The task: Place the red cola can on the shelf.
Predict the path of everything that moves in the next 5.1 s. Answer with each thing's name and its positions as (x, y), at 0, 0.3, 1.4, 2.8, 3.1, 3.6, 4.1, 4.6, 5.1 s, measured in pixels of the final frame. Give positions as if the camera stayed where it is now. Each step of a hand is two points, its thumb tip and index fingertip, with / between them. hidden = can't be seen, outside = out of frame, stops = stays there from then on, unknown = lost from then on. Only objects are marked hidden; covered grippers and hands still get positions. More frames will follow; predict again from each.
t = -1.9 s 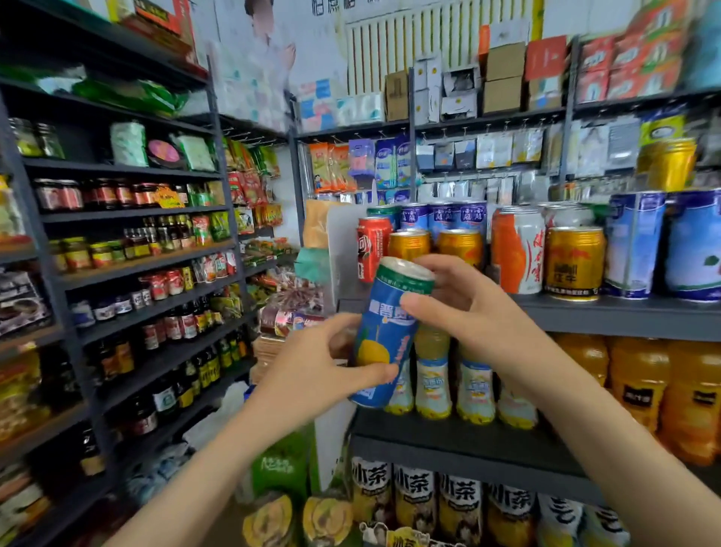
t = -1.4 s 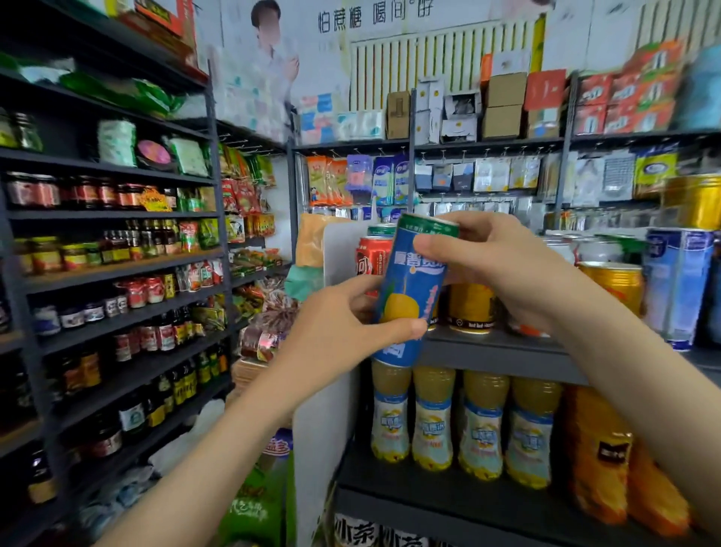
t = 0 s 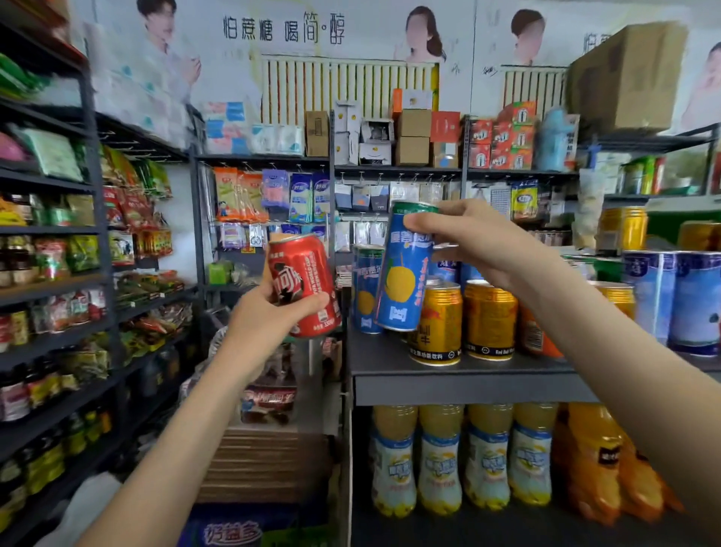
blue can with yellow fruit and green rim: (406, 266) (371, 292) hidden hidden hidden (394, 270) stops
red cola can: (304, 285) (285, 298) (450, 283) outside outside outside outside outside outside
left hand: (330, 300)/(311, 277) (314, 315)/(293, 290) (482, 306)/(459, 271) outside outside outside outside outside outside
right hand: (402, 222)/(414, 222) (358, 258)/(377, 259) (436, 279)/(430, 243) outside outside outside outside outside outside

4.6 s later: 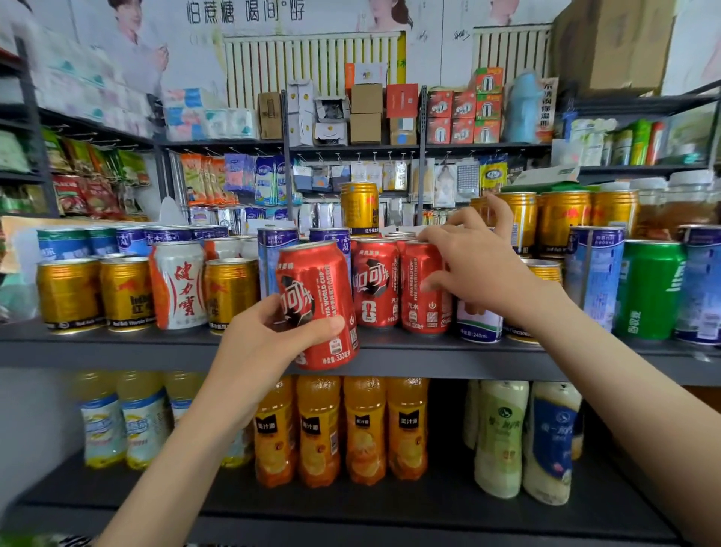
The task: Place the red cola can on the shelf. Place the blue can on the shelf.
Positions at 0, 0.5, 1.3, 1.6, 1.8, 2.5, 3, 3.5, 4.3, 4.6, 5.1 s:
red cola can: (318, 305) (348, 308) (397, 310) (407, 309) (414, 304) (489, 293) (488, 286) (477, 278) stops
blue almond drink can: (480, 310) (480, 310) (487, 285) (499, 277) (552, 259) (635, 303) (631, 307) (551, 330) (62, 394) outside outside
left hand: (342, 321)/(318, 286) (374, 326)/(350, 291) (428, 328)/(400, 293) (437, 329)/(404, 287) (448, 327)/(408, 282) (526, 304)/(466, 284) (522, 310)/(460, 277) (511, 319)/(494, 307) (91, 412)/(108, 366) outside/(26, 295) outside
right hand: (413, 279)/(420, 235) (455, 229)/(480, 205) (462, 247)/(502, 212) (477, 243)/(508, 205) (535, 213)/(549, 189) (616, 253)/(620, 217) (619, 261)/(607, 222) (541, 290)/(518, 248) (56, 328)/(75, 302) outside outside/(34, 162)

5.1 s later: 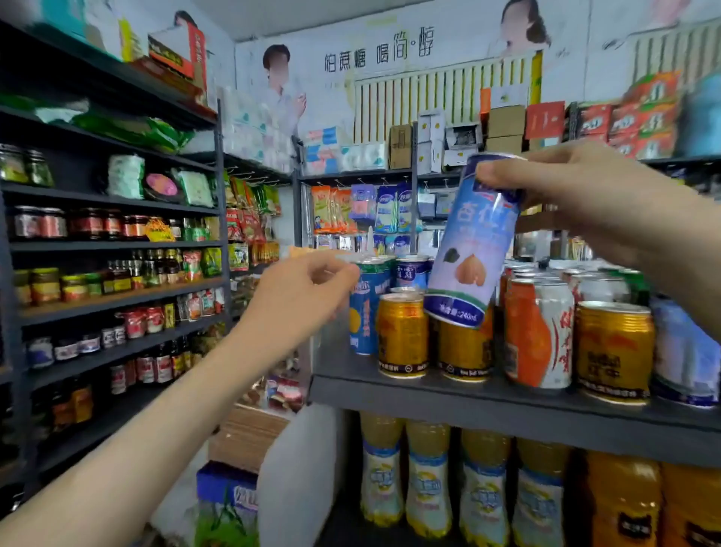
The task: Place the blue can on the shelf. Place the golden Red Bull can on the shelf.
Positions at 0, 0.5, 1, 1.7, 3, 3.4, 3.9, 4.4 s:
blue almond drink can: (474, 240) (477, 202) (471, 205) (486, 170) (399, 284) (408, 281) (408, 281) hidden
golden Red Bull can: (406, 292) (406, 292) (402, 290) (413, 217) (317, 266) (334, 272) outside hidden
left hand: (361, 264)/(363, 278) (415, 277)/(411, 270) (437, 300)/(408, 286) (428, 188)/(410, 184) (328, 237)/(329, 229) (346, 241)/(346, 233) outside unknown
right hand: (471, 171)/(473, 194) (474, 149)/(476, 162) (471, 162)/(469, 170) (488, 126)/(490, 132) (389, 274)/(400, 262) (377, 221)/(383, 212) outside unknown

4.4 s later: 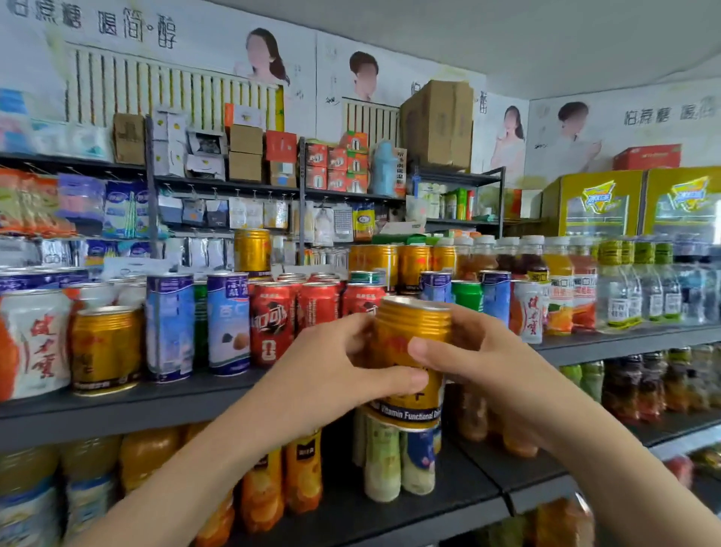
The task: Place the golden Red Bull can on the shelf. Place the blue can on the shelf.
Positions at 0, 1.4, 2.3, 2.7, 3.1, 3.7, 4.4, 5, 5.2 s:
golden Red Bull can: (408, 361) (534, 248) (451, 307) (442, 321) (436, 326) (466, 339) hidden hidden hidden
blue almond drink can: (436, 288) (459, 290) (437, 338) (428, 339) (422, 345) (422, 468) outside outside outside
left hand: (442, 383)/(421, 324) (467, 265)/(443, 258) (435, 302)/(416, 281) (426, 308)/(411, 290) (422, 314)/(407, 296) (413, 428)/(395, 408) outside outside outside
right hand: (409, 352)/(395, 318) (548, 240)/(529, 232) (454, 310)/(439, 289) (442, 315)/(426, 294) (439, 319)/(420, 288) (424, 457)/(396, 450) outside outside outside

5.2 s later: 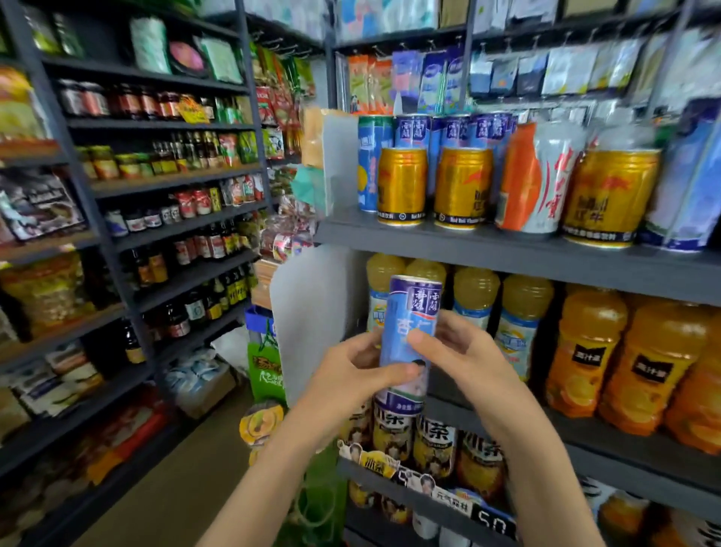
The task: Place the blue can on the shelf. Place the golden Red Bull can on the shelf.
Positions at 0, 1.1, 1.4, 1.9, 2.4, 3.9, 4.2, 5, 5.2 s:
blue almond drink can: (408, 344) (445, 54) (451, 77) (445, 120) (447, 146) (448, 152) (448, 152) (448, 152) hidden
golden Red Bull can: (402, 186) (402, 186) (402, 186) (402, 186) (402, 186) (356, 189) (349, 190) hidden hidden
golden Red Bull can: (463, 187) (463, 187) (463, 187) (463, 187) (463, 187) (442, 191) (429, 192) hidden hidden
left hand: (413, 375)/(412, 339) (386, 81)/(400, 71) (410, 110)/(422, 96) (409, 126)/(424, 112) (403, 107)/(413, 99) (375, 193)/(380, 181) (361, 191)/(372, 180) unknown
right hand: (409, 335)/(404, 312) outside/(455, 9) (443, 26)/(459, 36) (433, 85)/(448, 87) (433, 131)/(452, 119) (426, 181)/(444, 149) (402, 188)/(451, 144) unknown

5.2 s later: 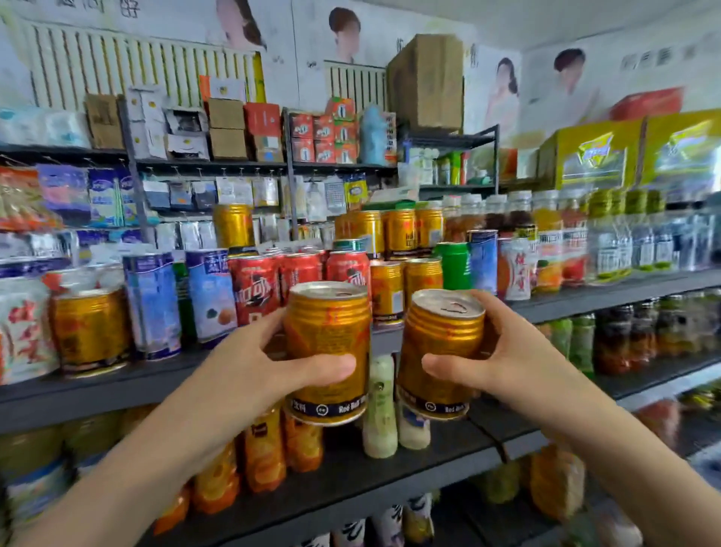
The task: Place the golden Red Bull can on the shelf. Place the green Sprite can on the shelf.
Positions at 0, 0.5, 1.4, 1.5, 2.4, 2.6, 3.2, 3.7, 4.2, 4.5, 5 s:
golden Red Bull can: (327, 353) (370, 184) (364, 183) stops
golden Red Bull can: (440, 354) (477, 191) (403, 182) (400, 184) (402, 182) (402, 182) (402, 182) (402, 182) (402, 182) (402, 182) hidden
green Sprite can: (453, 266) (453, 266) (453, 266) (453, 266) (453, 266) (459, 272) (462, 261) (511, 205) (438, 315) (260, 467) outside
left hand: (362, 370)/(346, 301) (399, 186)/(379, 173) (380, 187)/(370, 179) (382, 188)/(373, 181) (438, 216)/(426, 185) (462, 269)/(451, 244) (461, 271)/(446, 240) (520, 221)/(493, 197) (442, 345)/(422, 303) (290, 505)/(258, 436) outside/(13, 494)
right hand: (417, 364)/(431, 298) (479, 188)/(468, 173) (394, 181)/(388, 170) (391, 183)/(388, 175) (448, 240)/(436, 220) (453, 256)/(437, 237) (457, 251)/(444, 234) (513, 183)/(494, 152) (452, 304)/(424, 266) (257, 464)/(234, 397) outside

